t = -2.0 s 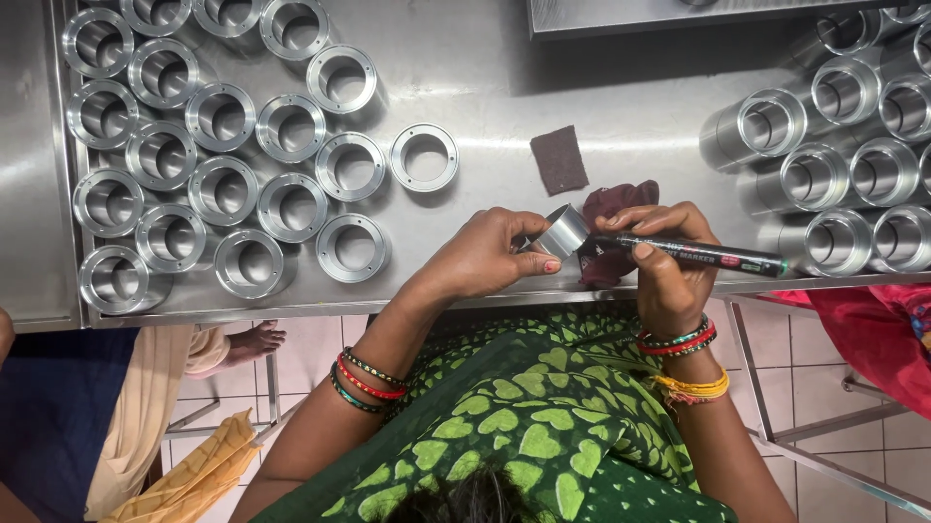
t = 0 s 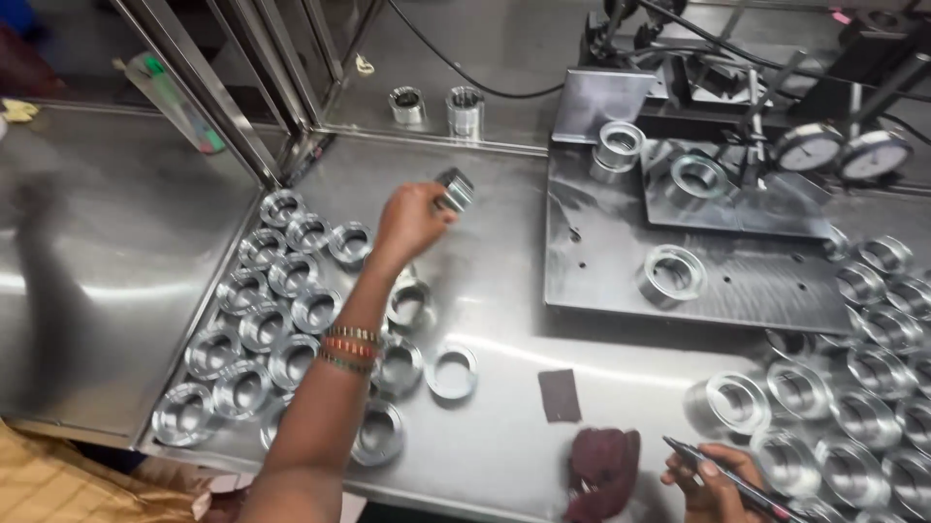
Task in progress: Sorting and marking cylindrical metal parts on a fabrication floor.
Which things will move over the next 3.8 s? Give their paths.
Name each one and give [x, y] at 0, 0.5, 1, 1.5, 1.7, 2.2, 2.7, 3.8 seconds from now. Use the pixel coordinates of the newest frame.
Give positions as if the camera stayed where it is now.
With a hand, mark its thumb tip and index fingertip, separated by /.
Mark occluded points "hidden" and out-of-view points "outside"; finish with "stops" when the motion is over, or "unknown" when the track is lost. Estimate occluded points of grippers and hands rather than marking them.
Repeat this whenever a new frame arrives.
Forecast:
black marker with green end: [735, 482] [724, 484] [715, 486] [732, 501] outside outside outside [748, 514]
cylindrical metal part: [454, 190] [390, 91] [407, 97] [417, 110] stops
cylindrical metal part: [671, 275] [671, 275] [671, 275] [671, 275] [671, 275] [677, 335] [589, 359] [374, 124]
left hand: [453, 215]/[448, 195] [388, 111]/[389, 98] [398, 109]/[409, 85] [558, 169]/[551, 187] [663, 321]/[669, 309] [667, 373]/[670, 355] [548, 366]/[569, 358] [384, 139]/[371, 121]

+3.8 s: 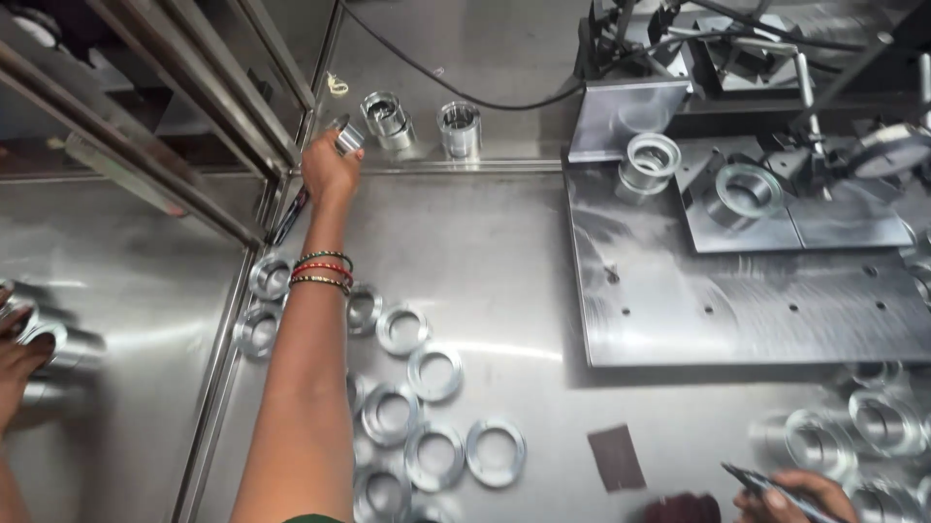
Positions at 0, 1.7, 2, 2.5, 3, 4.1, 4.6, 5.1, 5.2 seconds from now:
black marker with green end: [778, 491] [752, 477] [785, 456] outside outside [437, 225] [357, 228] stops
green marker cap: hidden hidden [361, 156] [577, 459] hidden [426, 264] [375, 249] stops
maroon cloth: [681, 510] [681, 510] [681, 510] [681, 510] [681, 510] [681, 510] outside outside outside
cylindrical metal part: [346, 138] [346, 117] hidden hidden hidden [329, 122] stops
cylindrical metal part: [495, 452] [495, 452] [495, 452] [495, 452] [495, 452] [495, 452] [495, 452] [481, 437] [474, 449]
cylindrical metal part: [435, 456] [435, 456] [435, 456] [435, 456] [435, 456] [435, 456] [435, 456] [420, 434] [417, 432]
cylindrical metal part: [405, 494] [405, 494] [405, 494] [405, 494] [405, 494] [405, 494] [405, 494] [394, 520] [388, 522]
cylindrical metal part: [373, 516] [373, 516] [373, 516] [373, 516] [373, 516] [373, 516] [373, 516] [366, 491] [361, 488]
left hand: [359, 153]/[342, 136] [368, 128]/[336, 100] [295, 90]/[347, 87] [564, 410]/[635, 342] outside/[711, 513] [430, 281]/[421, 258] [339, 256]/[328, 243] [492, 490]/[465, 447] [485, 492]/[461, 448]
right hand: [772, 491]/[781, 481] [815, 462]/[819, 448] [741, 443]/[748, 424] outside outside outside/[701, 509] outside/[698, 503] outside/[675, 516] outside/[674, 518]

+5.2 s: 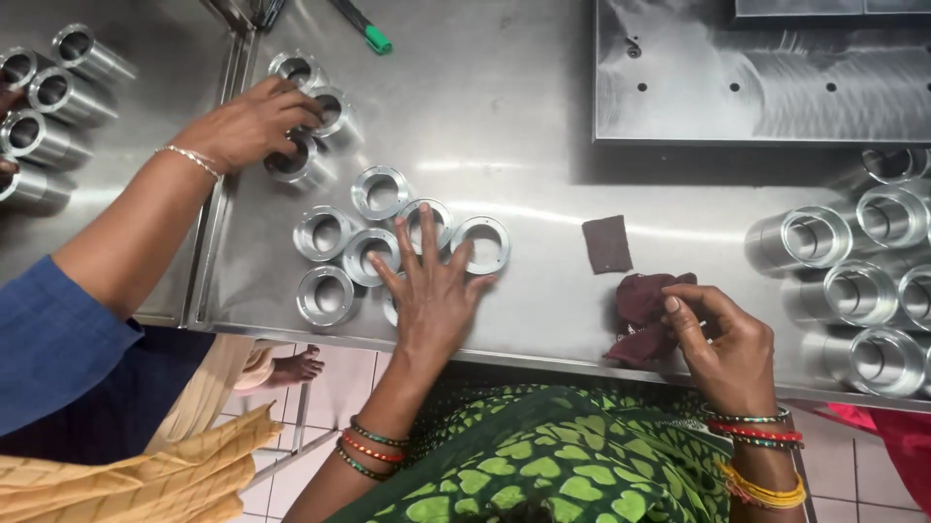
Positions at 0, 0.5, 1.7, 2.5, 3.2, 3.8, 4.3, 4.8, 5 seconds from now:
maroon cloth: [650, 315] [632, 312] [636, 303] [568, 244] [533, 153] stops
brown abrasive pad: [607, 244] [599, 233] [428, 79] stops
cylindrical metal part: [480, 245] [390, 186] [371, 198] [371, 198] [371, 198] [371, 198] hidden hidden hidden
cylindrical metal part: [425, 227] [331, 180] [317, 182] [317, 182] [317, 182] [317, 182] hidden hidden hidden
cylindrical metal part: [400, 305] [323, 260] [298, 227] [356, 224] hidden hidden hidden hidden hidden
cylindrical metal part: [381, 193] [302, 145] [280, 147] [280, 147] [280, 147] [280, 147] hidden hidden hidden
cylindrical metal part: [372, 257] [293, 224] [266, 203] [266, 203] hidden hidden hidden hidden hidden
cylindrical metal part: [813, 237] [813, 237] [813, 237] [813, 237] [885, 189] outside outside [749, 266] [727, 282]
cylindrical metal part: [860, 293] [860, 293] [860, 293] [860, 293] [860, 293] [860, 293] [890, 297] [872, 265] outside
left hand: [490, 275]/[468, 240] [411, 219]/[383, 195] [361, 267]/[344, 235] [586, 181]/[593, 194] [691, 134]/[706, 113] [930, 53]/outside [926, 19]/outside [747, 287]/[754, 271] [723, 295]/[727, 284]
right hand: [668, 300]/[668, 288] [597, 247]/[625, 229] [636, 324]/[612, 288] [769, 262]/[801, 230] [898, 228]/[899, 221] outside [903, 262]/outside [864, 300]/[883, 283] outside

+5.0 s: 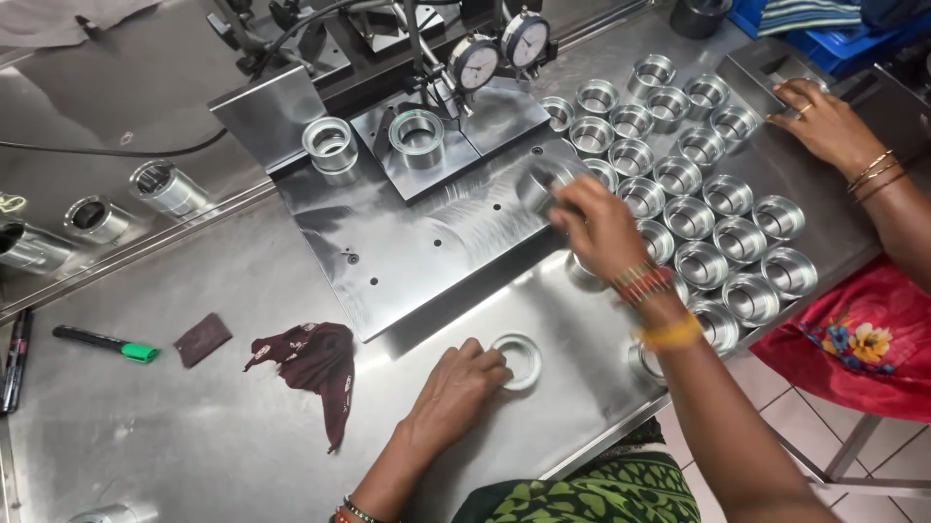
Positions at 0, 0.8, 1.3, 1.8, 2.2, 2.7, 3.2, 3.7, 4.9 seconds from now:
cylindrical metal part: [514, 362] [447, 427] stops
cylindrical metal part: [544, 185] [490, 93] [554, 294] [479, 346] [420, 374] stops
cylindrical metal part: [586, 267] [586, 267] [596, 291] [539, 162] [486, 109] [485, 99] [537, 343] [500, 418] [500, 418]
cylindrical metal part: [650, 356] [650, 356] [650, 356] [650, 356] [650, 356] [627, 353] [611, 315] [500, 122] [503, 330]
cylindrical metal part: [652, 241] [652, 241] [652, 241] [652, 241] [652, 241] [652, 241] [652, 241] [652, 241] [576, 279]
left hand: [504, 387]/[503, 375] [497, 156]/[495, 104] [545, 313]/[540, 296] [481, 399]/[484, 365] [443, 344]/[439, 331] [494, 148]/[499, 108] [524, 364]/[528, 357] [517, 367]/[485, 364] [507, 363]/[504, 352]
right hand: [559, 215]/[556, 203] [527, 139]/[525, 119] [583, 318]/[588, 304] [551, 188]/[551, 175] [501, 131]/[481, 119] [612, 317]/[626, 292] [622, 329]/[620, 320] [516, 147]/[502, 132] [572, 305]/[575, 290]

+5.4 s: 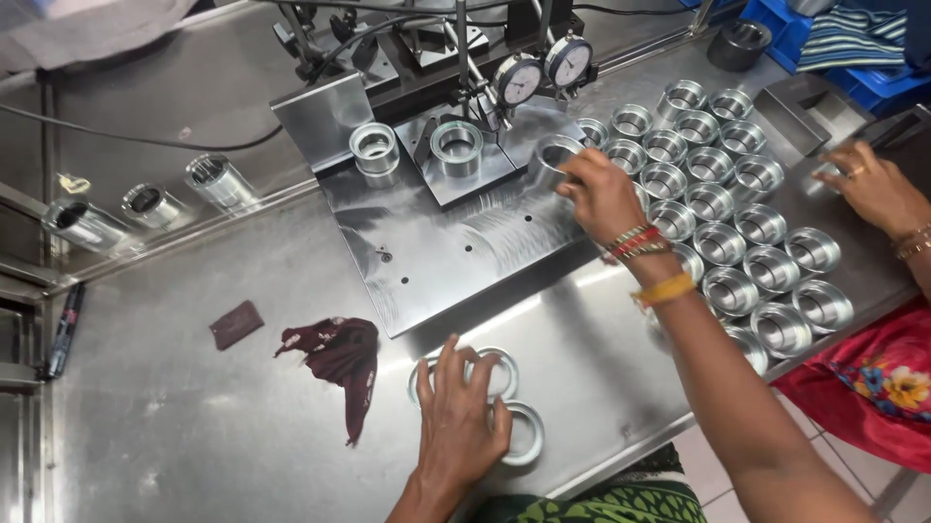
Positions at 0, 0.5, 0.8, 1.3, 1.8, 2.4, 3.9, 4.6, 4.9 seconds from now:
cylindrical metal part: [556, 161] [550, 101] [545, 95] [593, 331] [547, 387] [553, 379] stops
cylindrical metal part: hidden hidden hidden [665, 331] [566, 158] [544, 84] [492, 317] stops
cylindrical metal part: [681, 264] [681, 264] [681, 264] [681, 264] [681, 264] [681, 264] [556, 97] [598, 269] [561, 312]
cylindrical metal part: [671, 222] [671, 222] [671, 222] [671, 222] [671, 222] [671, 222] [671, 222] [663, 284] [612, 174]
left hand: [496, 401]/[492, 357] [542, 196]/[540, 148] [546, 143]/[549, 110] [566, 356]/[581, 342] [561, 382]/[528, 385] [551, 164]/[544, 118] [550, 199]/[540, 198] [575, 312]/[574, 293] [552, 346]/[543, 338]
right hand: [568, 188]/[563, 176] [551, 130]/[540, 121] [639, 224]/[643, 204] [641, 351]/[653, 334] [576, 183]/[571, 170] [558, 126]/[549, 105] [557, 130]/[543, 117] [662, 294]/[669, 283] [620, 198]/[616, 184]

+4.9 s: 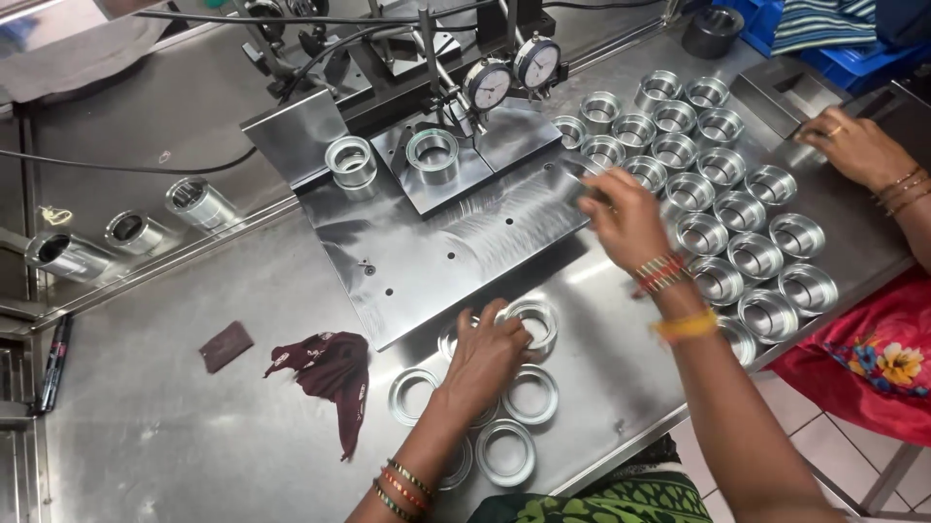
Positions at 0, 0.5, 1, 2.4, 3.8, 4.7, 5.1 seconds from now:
cylindrical metal part: [529, 328] [488, 331] stops
cylindrical metal part: [576, 180] [520, 109] [511, 130] [532, 336] stops
cylindrical metal part: [609, 192] [609, 192] [625, 207] [511, 103] [577, 420] stops
cylindrical metal part: [644, 176] [644, 176] [644, 176] [640, 170] [515, 104] [594, 338] [586, 370]
cylindrical metal part: hidden hidden hidden [731, 338] [731, 338] [652, 255] [526, 140]
left hand: [532, 357]/[522, 349] [530, 250]/[513, 253] [521, 167]/[517, 140] [524, 160]/[521, 117] [519, 168]/[521, 115] [579, 366]/[586, 356] [589, 378]/[557, 379]
right hand: [587, 203]/[581, 189] [531, 139]/[511, 125] [630, 246]/[621, 220] [638, 175]/[629, 149] [571, 175]/[564, 153] [656, 277]/[659, 265] [537, 165]/[530, 154]

